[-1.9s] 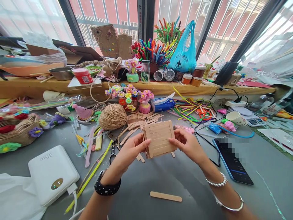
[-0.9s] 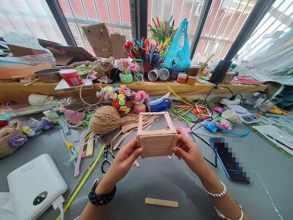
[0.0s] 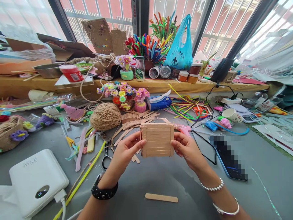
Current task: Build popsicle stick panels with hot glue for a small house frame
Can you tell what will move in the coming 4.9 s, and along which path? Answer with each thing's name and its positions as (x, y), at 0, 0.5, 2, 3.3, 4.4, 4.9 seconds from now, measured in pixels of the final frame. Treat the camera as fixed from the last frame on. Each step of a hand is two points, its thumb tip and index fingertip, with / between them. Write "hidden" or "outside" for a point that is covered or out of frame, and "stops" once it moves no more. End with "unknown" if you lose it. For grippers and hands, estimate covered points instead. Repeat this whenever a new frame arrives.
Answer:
flat popsicle stick panel: (157, 141) (157, 141) (157, 142) (160, 142) (161, 149) (162, 150)
popsicle stick box frame: (157, 134) (157, 136) (156, 141) (161, 127) (166, 134) (168, 135)
left hand: (146, 141)/(148, 131) (147, 141)/(149, 131) (144, 141)/(148, 130) (141, 143)/(148, 137) (138, 151)/(146, 143) (139, 153)/(147, 147)
right hand: (171, 141)/(169, 139) (172, 140)/(169, 140) (170, 142)/(170, 141) (176, 142)/(173, 139) (179, 145)/(173, 145) (181, 147)/(174, 147)

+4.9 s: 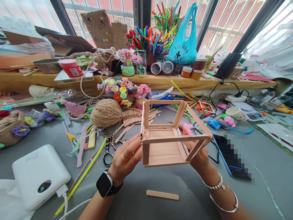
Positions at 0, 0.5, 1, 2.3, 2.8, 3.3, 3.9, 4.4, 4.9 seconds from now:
flat popsicle stick panel: (164, 148) (165, 149) (165, 143) (163, 140) (168, 135) (180, 136) (159, 142) (163, 141) (163, 142)
popsicle stick box frame: (170, 133) (172, 132) (167, 129) (161, 145) (158, 143) (159, 143) (159, 145) (156, 145) (155, 146)
left hand: (140, 150)/(148, 145) (140, 151)/(150, 145) (142, 147)/(150, 142) (149, 137)/(152, 134) (149, 138)/(152, 135) (146, 137)/(151, 134) (146, 137)/(150, 134) (144, 134)/(148, 137) (146, 135)/(146, 141)
right hand: (184, 145)/(176, 146) (185, 145)/(176, 144) (183, 142)/(178, 139) (174, 135)/(168, 137) (177, 132)/(170, 132) (189, 138)/(185, 134) (179, 143)/(170, 135) (181, 143)/(175, 135) (178, 140)/(173, 135)

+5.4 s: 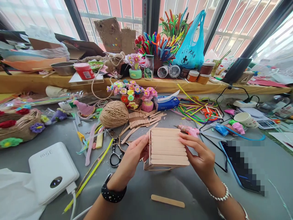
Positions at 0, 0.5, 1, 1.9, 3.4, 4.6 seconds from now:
flat popsicle stick panel: (168, 147) (168, 146) (167, 147) (160, 143) (162, 146) (167, 147)
popsicle stick box frame: (163, 150) (164, 147) (165, 143) (159, 138) (162, 143) (166, 145)
left hand: (152, 137)/(156, 143) (154, 141)/(157, 132) (154, 140)/(156, 130) (151, 136)/(152, 130) (153, 138)/(155, 131) (153, 141)/(153, 133)
right hand: (185, 146)/(179, 141) (186, 140)/(179, 144) (178, 147)/(176, 140) (173, 142)/(176, 141) (178, 142)/(174, 138) (182, 142)/(180, 138)

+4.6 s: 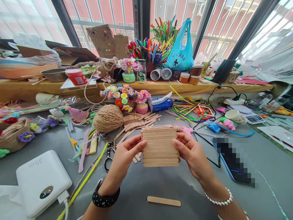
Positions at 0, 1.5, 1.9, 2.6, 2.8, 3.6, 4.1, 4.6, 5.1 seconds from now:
flat popsicle stick panel: (160, 147) (167, 152) (164, 145) (180, 133) (164, 139) (158, 143) (161, 142) (158, 144) (158, 146)
popsicle stick box frame: (159, 145) (150, 152) (154, 146) (155, 142) stops
left hand: (147, 142)/(147, 134) (148, 151)/(150, 142) (151, 147)/(153, 136) (147, 141)/(148, 134) (144, 139)/(147, 135) (149, 144)/(149, 134) (147, 141)/(150, 136) (146, 142)/(151, 137) (147, 143)/(150, 134)
right hand: (174, 141)/(173, 137) (174, 139)/(168, 140) (174, 137)/(170, 137) (186, 136)/(186, 136) (178, 146)/(176, 144) (169, 142)/(169, 132) (172, 139)/(171, 137) (169, 140)/(169, 134) (168, 139)/(166, 133)

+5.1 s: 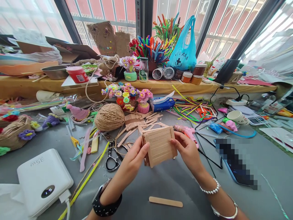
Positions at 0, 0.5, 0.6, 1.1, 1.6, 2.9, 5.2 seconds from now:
flat popsicle stick panel: (161, 146) (161, 144) (161, 144) (161, 144) (161, 144) (159, 143) (145, 140)
blue smartphone: (235, 163) (235, 163) (235, 163) (235, 163) (235, 163) (232, 158) outside
right hand: (171, 140)/(168, 133) (172, 140)/(170, 133) (172, 140)/(170, 133) (174, 139)/(171, 134) (174, 138)/(171, 133) (225, 163)/(248, 166) (135, 152)/(138, 144)

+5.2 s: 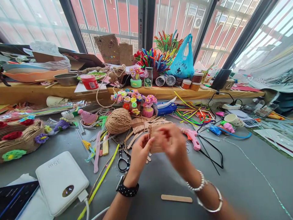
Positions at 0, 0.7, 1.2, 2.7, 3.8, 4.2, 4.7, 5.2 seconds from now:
flat popsicle stick panel: (157, 139) (177, 137) (159, 139) (162, 144) (166, 143) (164, 143) stops
popsicle stick box frame: hidden (158, 138) (156, 138) (159, 142) (162, 142) (161, 140) (162, 139) (163, 142)
right hand: (149, 150)/(150, 143) (183, 138)/(182, 137) (175, 143)/(170, 136) (171, 143)/(171, 142) (178, 138)/(176, 138) (176, 138)/(176, 133) (177, 137)/(173, 134) (177, 137)/(173, 134)

